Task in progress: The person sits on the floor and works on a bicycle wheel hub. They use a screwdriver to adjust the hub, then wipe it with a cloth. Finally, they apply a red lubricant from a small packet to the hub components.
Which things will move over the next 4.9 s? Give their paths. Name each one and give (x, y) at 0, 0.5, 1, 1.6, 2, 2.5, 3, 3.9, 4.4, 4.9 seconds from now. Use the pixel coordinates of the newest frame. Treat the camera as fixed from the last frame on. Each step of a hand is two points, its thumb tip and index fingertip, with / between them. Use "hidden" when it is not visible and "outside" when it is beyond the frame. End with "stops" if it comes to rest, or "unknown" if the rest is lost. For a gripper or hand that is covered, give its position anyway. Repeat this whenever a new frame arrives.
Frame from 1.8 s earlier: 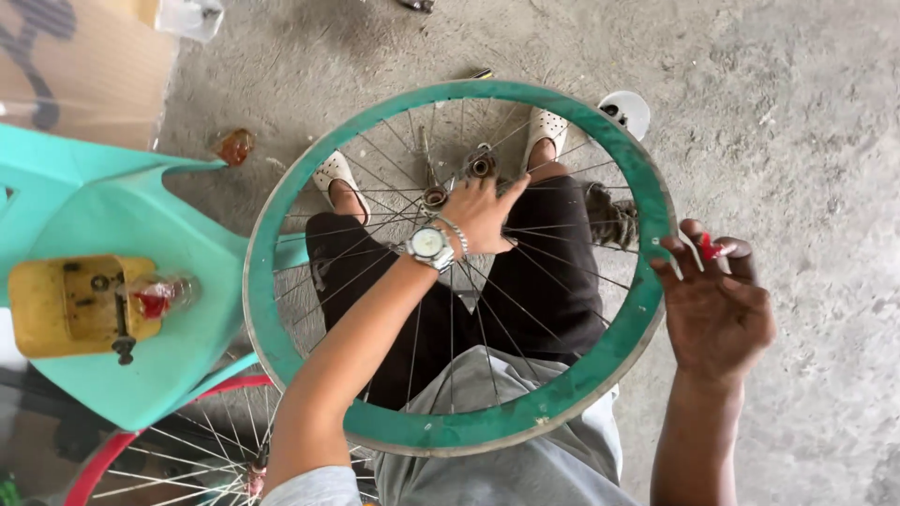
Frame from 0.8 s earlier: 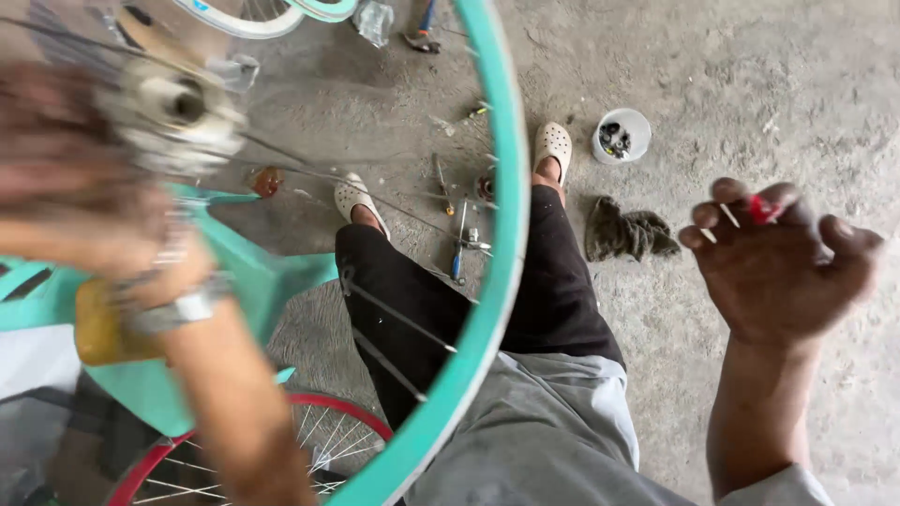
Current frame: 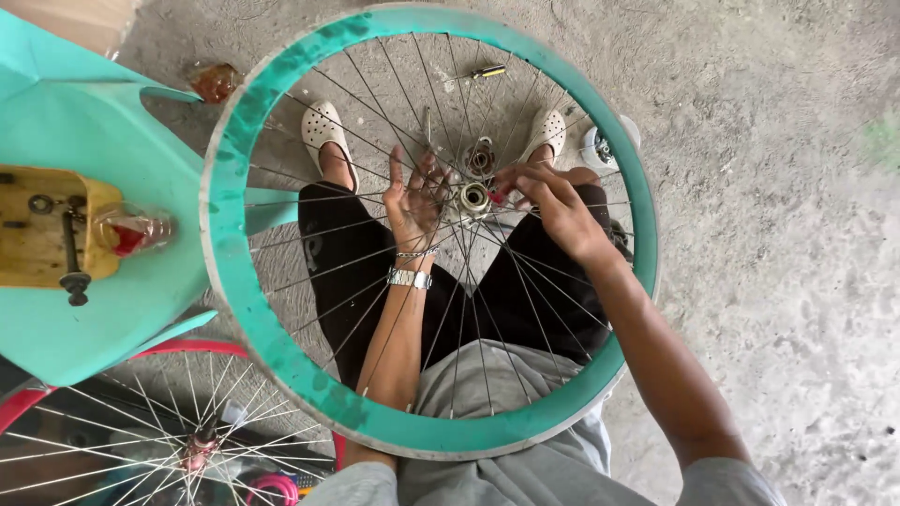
right hand: (512, 179)/(498, 179) (470, 175)/(469, 185) (501, 191)/(479, 190) (491, 210)/(469, 193) (489, 219)/(464, 201) (486, 229)/(464, 202) (491, 230)/(465, 204) (513, 211)/(464, 188) (519, 217)/(471, 201) (483, 250)/(472, 197)

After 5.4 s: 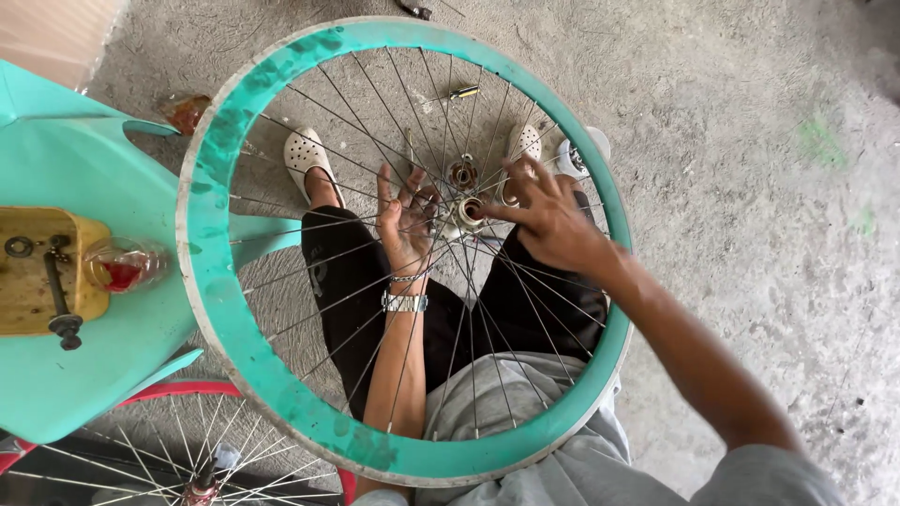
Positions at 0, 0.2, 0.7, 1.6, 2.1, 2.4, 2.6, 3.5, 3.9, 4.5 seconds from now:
teal bicycle wheel: (442, 229) (443, 228) (441, 227) (446, 230) (446, 227) (446, 228) (444, 227) (440, 224) (392, 77) (501, 128)
left hand: (394, 202)/(386, 166) (395, 201)/(387, 166) (396, 203)/(387, 166) (397, 204)/(391, 168) (399, 202)/(392, 167) (397, 201)/(390, 166) (395, 203)/(387, 168) (392, 187)/(373, 155) outside (593, 173)/(648, 148)
right hand: (521, 229)/(473, 203) (519, 212)/(459, 204) (511, 221)/(469, 209) (523, 216)/(474, 209) (517, 244)/(489, 202) (495, 259)/(466, 207) (520, 239)/(477, 207) (547, 244)/(522, 207) (874, 217)/outside (898, 272)/outside

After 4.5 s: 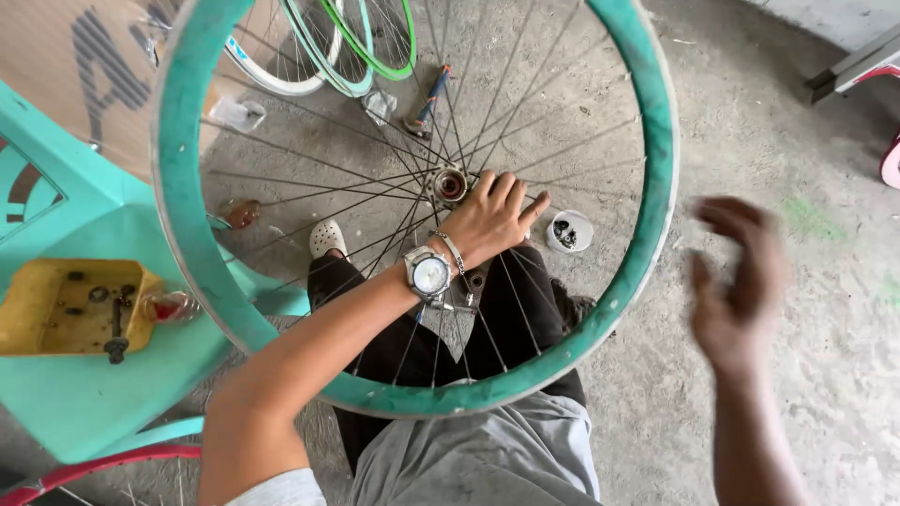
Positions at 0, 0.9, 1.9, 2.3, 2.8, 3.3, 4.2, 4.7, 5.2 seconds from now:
teal bicycle wheel: (436, 186) (431, 244) (440, 273) (439, 282) (450, 291) (452, 298) (447, 312) (457, 316) (469, 292)
left hand: (510, 215)/(543, 192) (507, 246)/(506, 241) (516, 276)/(518, 282) (528, 292)/(529, 293) (528, 307)/(544, 300) (526, 311)/(532, 312) (524, 326)/(528, 320) (534, 332)/(540, 317) (540, 301)/(559, 289)
right hand: (705, 250)/(714, 216) (469, 238)/(442, 217) (489, 260)/(453, 243) (486, 277)/(468, 253) (509, 262)/(488, 260) (503, 280)/(467, 267) (496, 295)/(462, 285) (493, 306)/(460, 301) (548, 237)/(514, 224)

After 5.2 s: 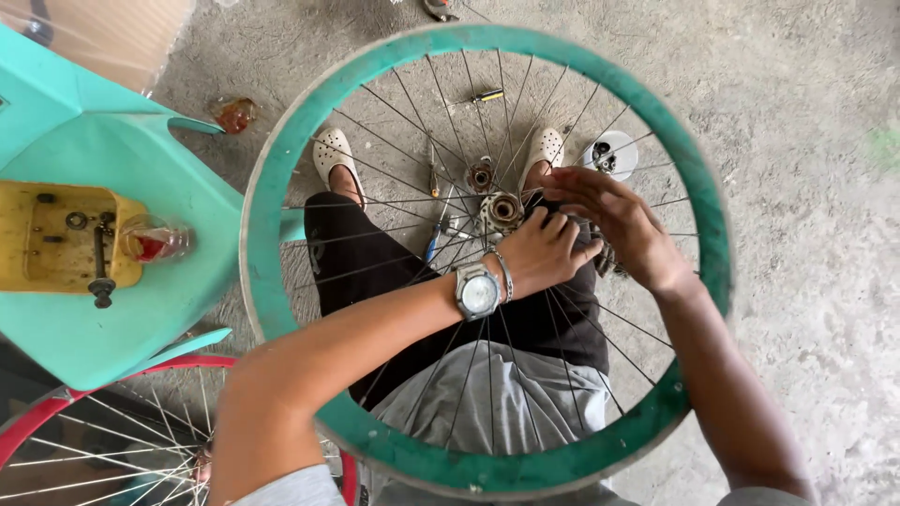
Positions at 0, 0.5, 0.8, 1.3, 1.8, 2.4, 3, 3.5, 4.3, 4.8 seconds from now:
teal bicycle wheel: (492, 236) (492, 245) (487, 229) (488, 234) (494, 258) (494, 270) (489, 254) (488, 242) stops
left hand: (575, 255)/(600, 243) (567, 267)/(573, 257) (535, 291)/(554, 259) (538, 280)/(556, 256) (541, 310)/(563, 294) (540, 341)/(558, 316) (541, 313)/(558, 286) (541, 301)/(554, 280) (542, 299)/(558, 272) (538, 303)/(556, 270)
right hand: (607, 200)/(561, 170) (563, 195)/(528, 192) (535, 186)/(512, 192) (530, 175)/(512, 191) (511, 183)/(500, 190) (493, 191)/(490, 190) (509, 187)/(488, 182) (509, 198)/(486, 176) (518, 195)/(487, 181) (554, 213)/(492, 194)

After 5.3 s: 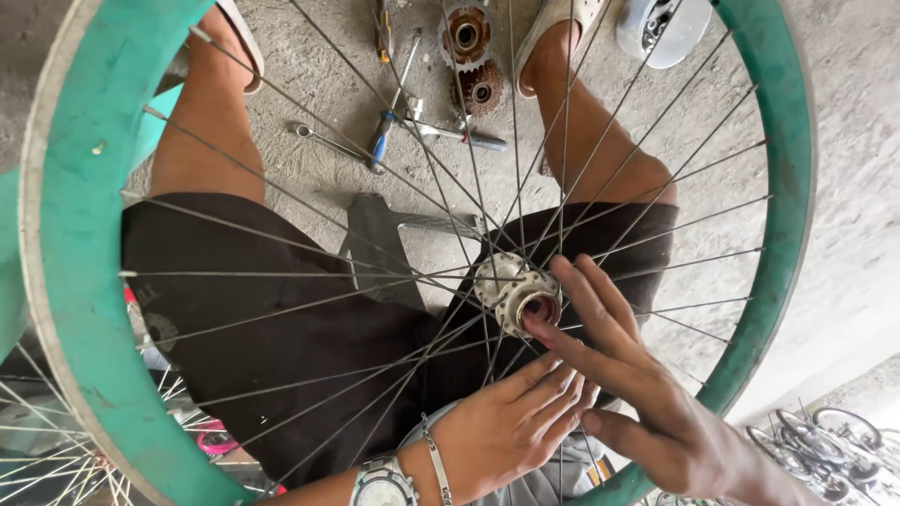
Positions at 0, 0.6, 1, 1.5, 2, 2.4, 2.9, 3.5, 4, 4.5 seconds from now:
teal bicycle wheel: (487, 278) (486, 283) (485, 287) (486, 288) (489, 287) (485, 281) (486, 279) (490, 303) (421, 411) (421, 411)
left hand: (564, 424)/(590, 386) (556, 435)/(582, 404) (557, 433)/(579, 400) (554, 435)/(569, 405) (557, 437)/(581, 403) (563, 420)/(589, 378) (563, 424)/(589, 383) (533, 491)/(537, 433) outside outside
right hand: (584, 415)/(542, 312) (577, 378)/(549, 300) (565, 354)/(542, 301) (565, 360)/(532, 310) (584, 353)/(532, 310) (619, 334)/(557, 300) (584, 331)/(546, 311) (572, 347)/(560, 284) outside outside

